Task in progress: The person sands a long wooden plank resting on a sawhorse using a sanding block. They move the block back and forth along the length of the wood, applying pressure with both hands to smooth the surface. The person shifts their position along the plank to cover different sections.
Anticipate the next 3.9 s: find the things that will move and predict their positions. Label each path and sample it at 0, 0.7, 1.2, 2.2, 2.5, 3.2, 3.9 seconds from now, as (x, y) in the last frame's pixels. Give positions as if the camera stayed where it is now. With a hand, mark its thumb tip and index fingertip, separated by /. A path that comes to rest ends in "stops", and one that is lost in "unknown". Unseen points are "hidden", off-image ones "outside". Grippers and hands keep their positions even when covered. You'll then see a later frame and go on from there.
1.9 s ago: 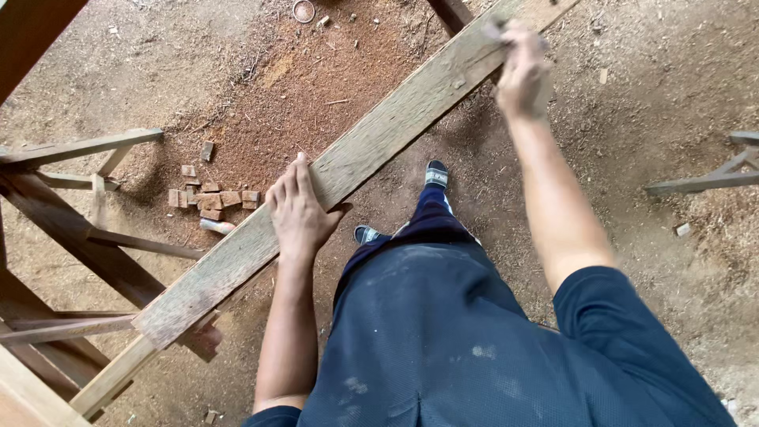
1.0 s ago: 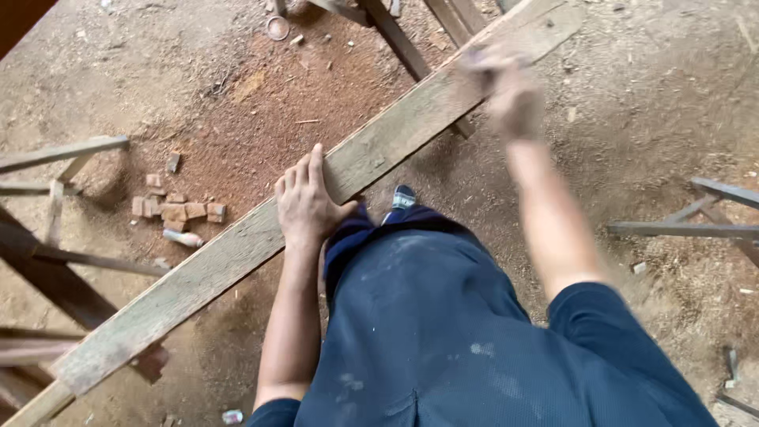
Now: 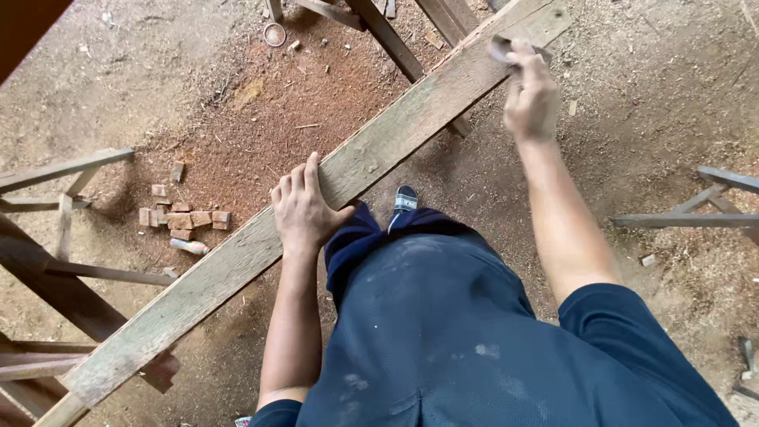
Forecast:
gray sanding block: (515, 52) (361, 171) (375, 163) (393, 162) (464, 100) (401, 116) (387, 117)
right hand: (496, 63)/(477, 72) (405, 134)/(389, 142) (412, 129)/(397, 138) (410, 154)/(394, 159) (458, 107)/(442, 111) (405, 120)/(394, 125) (409, 126)/(392, 126)

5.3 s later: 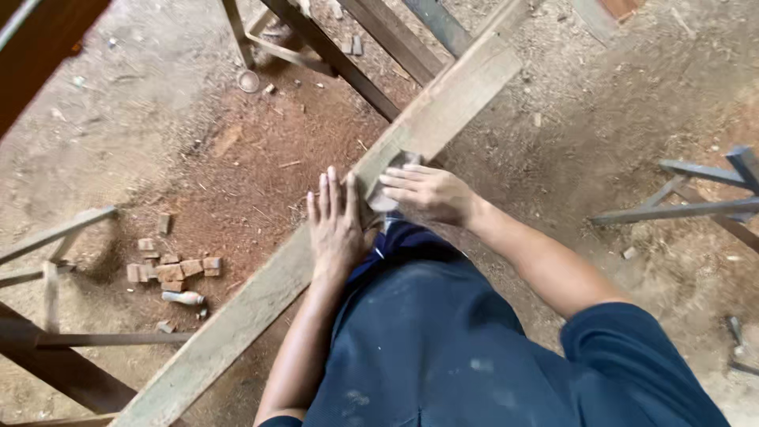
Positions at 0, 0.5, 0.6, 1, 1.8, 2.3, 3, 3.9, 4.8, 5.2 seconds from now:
gray sanding block: (393, 181) (471, 73) (489, 39) (491, 71) (442, 133) (511, 65) (480, 79) (445, 117) (484, 52) (460, 88)
left hand: (382, 227)/(347, 176) (426, 178)/(386, 126) (428, 173)/(385, 120) (437, 161)/(392, 105) (431, 160)/(391, 101) (431, 163)/(390, 107) (431, 166)/(387, 114) (430, 162)/(388, 109) (438, 166)/(393, 110) (451, 151)/(397, 101)
right hand: (417, 172)/(403, 175) (452, 101)/(444, 101) (457, 92)/(448, 96) (500, 64)/(491, 57) (460, 116)/(443, 107) (494, 80)/(485, 58) (475, 72)/(462, 69) (468, 113)/(447, 112) (472, 66)/(465, 47) (453, 98)/(443, 89)

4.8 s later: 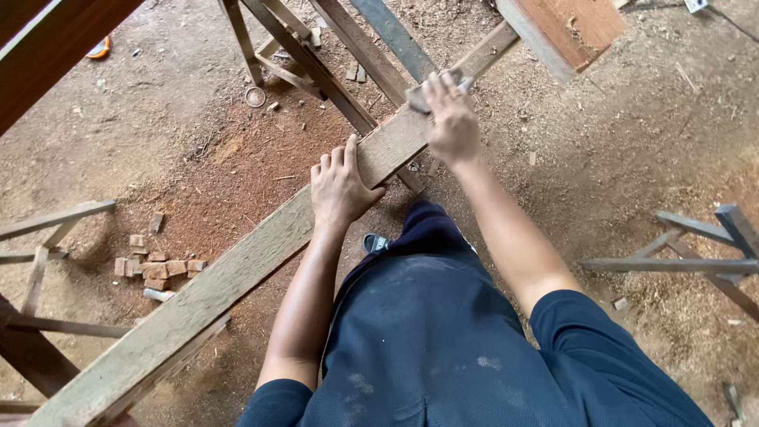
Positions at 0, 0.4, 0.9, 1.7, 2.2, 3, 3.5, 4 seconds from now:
gray sanding block: (436, 91) (409, 122) (421, 114) (399, 144) (407, 140) (410, 136) (416, 145) (409, 151)
left hand: (387, 192)/(347, 135) (401, 179)/(352, 127) (405, 171)/(369, 115) (403, 174)/(361, 136) (413, 176)/(365, 139) (409, 178)/(361, 140) (417, 178)/(365, 142) (408, 175)/(361, 139)
right hand: (424, 102)/(420, 84) (401, 130)/(394, 120) (416, 125)/(401, 100) (407, 153)/(390, 142) (396, 168)/(386, 136) (404, 176)/(396, 124) (416, 168)/(403, 162) (412, 162)/(396, 163)

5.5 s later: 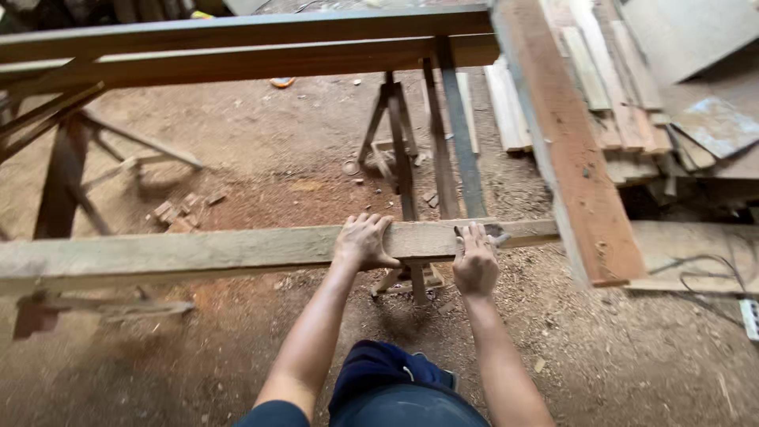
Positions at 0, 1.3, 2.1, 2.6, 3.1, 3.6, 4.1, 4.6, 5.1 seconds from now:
gray sanding block: (483, 236) (405, 242) (476, 233) (483, 231) (465, 220) (428, 220) (484, 205) (466, 216) (457, 215)
left hand: (402, 272)/(387, 218) (390, 266)/(383, 215) (399, 264)/(385, 210) (398, 263)/(384, 207) (396, 263)/(384, 210) (397, 266)/(381, 210) (395, 265)/(383, 209) (390, 265)/(378, 208) (382, 266)/(371, 213)
right hand: (458, 235)/(460, 227) (392, 250)/(387, 242) (448, 239)/(450, 230) (462, 234)/(456, 230) (443, 219)/(441, 226) (428, 211)/(433, 226) (484, 205)/(478, 204) (458, 212)/(458, 218) (445, 210)/(445, 220)

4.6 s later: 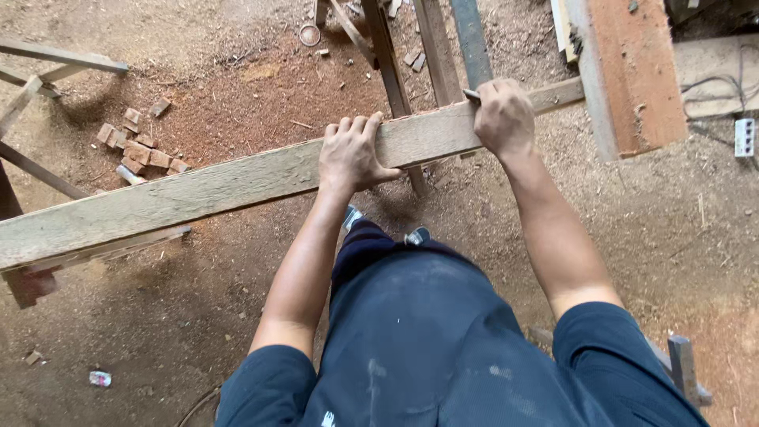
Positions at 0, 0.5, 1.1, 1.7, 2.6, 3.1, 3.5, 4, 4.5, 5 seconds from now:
gray sanding block: (480, 97) (472, 101) (438, 93) (497, 123) (337, 143) (365, 152) (282, 162) (276, 167) (284, 161) (318, 140)
left hand: (401, 178)/(373, 112) (393, 182)/(364, 121) (383, 187)/(355, 126) (343, 196)/(319, 135) (339, 194)/(341, 148) (375, 166)/(376, 142) (321, 161)/(328, 145) (299, 165)/(292, 158) (343, 151)/(357, 148) (343, 139)/(332, 140)
right hand: (470, 95)/(470, 102) (456, 98)/(456, 110) (445, 90)/(436, 94) (475, 133)/(462, 138) (347, 177)/(344, 167) (436, 79)/(441, 57) (429, 91)/(432, 96) (432, 88)/(442, 102) stops

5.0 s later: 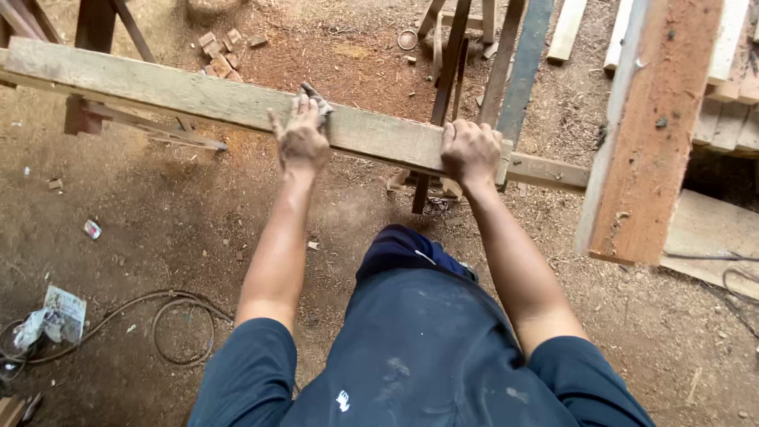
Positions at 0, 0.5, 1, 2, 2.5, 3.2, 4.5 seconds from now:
gray sanding block: (312, 106) (292, 111) (293, 115) (295, 102) (291, 93) (423, 143) (340, 125)
left hand: (332, 115)/(327, 113) (323, 113)/(318, 110) (311, 123)/(313, 108) (303, 103)/(306, 108) (306, 88)/(310, 97) (403, 131)/(407, 130) (340, 125)/(351, 117)
right hand: (445, 123)/(450, 136) (447, 123)/(451, 131) (453, 116)/(460, 128) (450, 113)/(458, 124) (447, 113)/(455, 122) (457, 112)/(458, 110) (449, 111)/(454, 116)

